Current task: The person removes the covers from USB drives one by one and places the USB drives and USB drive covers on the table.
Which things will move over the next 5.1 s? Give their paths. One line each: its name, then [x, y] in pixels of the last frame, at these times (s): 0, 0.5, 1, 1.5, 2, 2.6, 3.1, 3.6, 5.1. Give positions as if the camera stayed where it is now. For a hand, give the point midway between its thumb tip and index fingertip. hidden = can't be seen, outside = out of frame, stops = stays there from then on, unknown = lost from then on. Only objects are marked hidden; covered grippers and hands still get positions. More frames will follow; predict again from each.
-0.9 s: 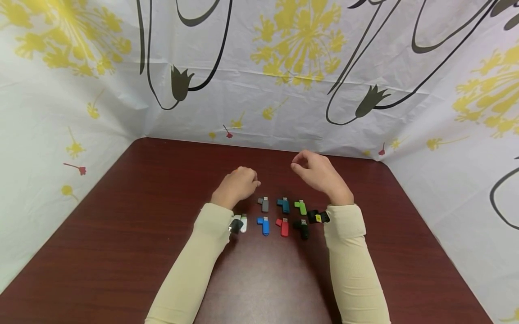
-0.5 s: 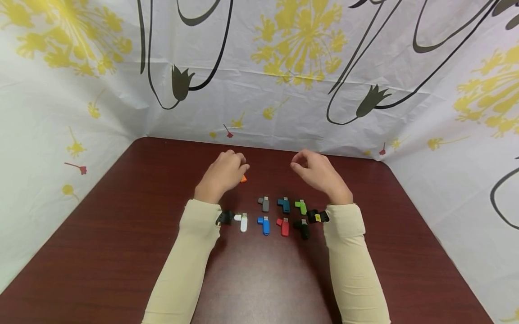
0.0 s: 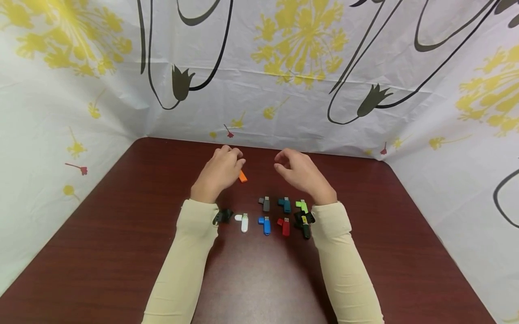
orange USB drive: [242, 176] [242, 176] [242, 176] [241, 177] [243, 180] [250, 170] [256, 161] [260, 160] [265, 158]
orange USB drive cover: [244, 180] [244, 180] [244, 180] [241, 182] [239, 183] [243, 168] [246, 159] stops
right hand: [279, 164] [258, 166] [247, 172] [247, 177] [249, 179] [254, 173] [259, 163] [263, 161] [269, 160]

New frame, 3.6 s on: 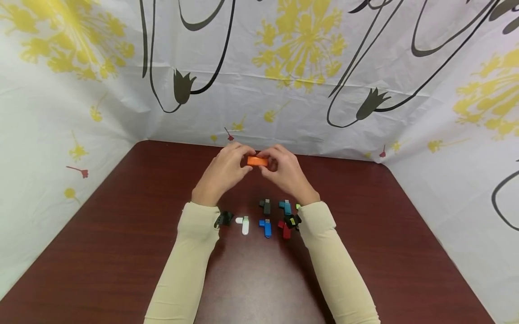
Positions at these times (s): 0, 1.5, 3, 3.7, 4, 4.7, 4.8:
orange USB drive cover: [251, 161] [249, 158] stops
left hand: [259, 162] [257, 159] [251, 155] [254, 157] stops
right hand: [264, 164] [270, 162] [263, 175] [247, 208] [244, 212] [247, 211] [248, 207]

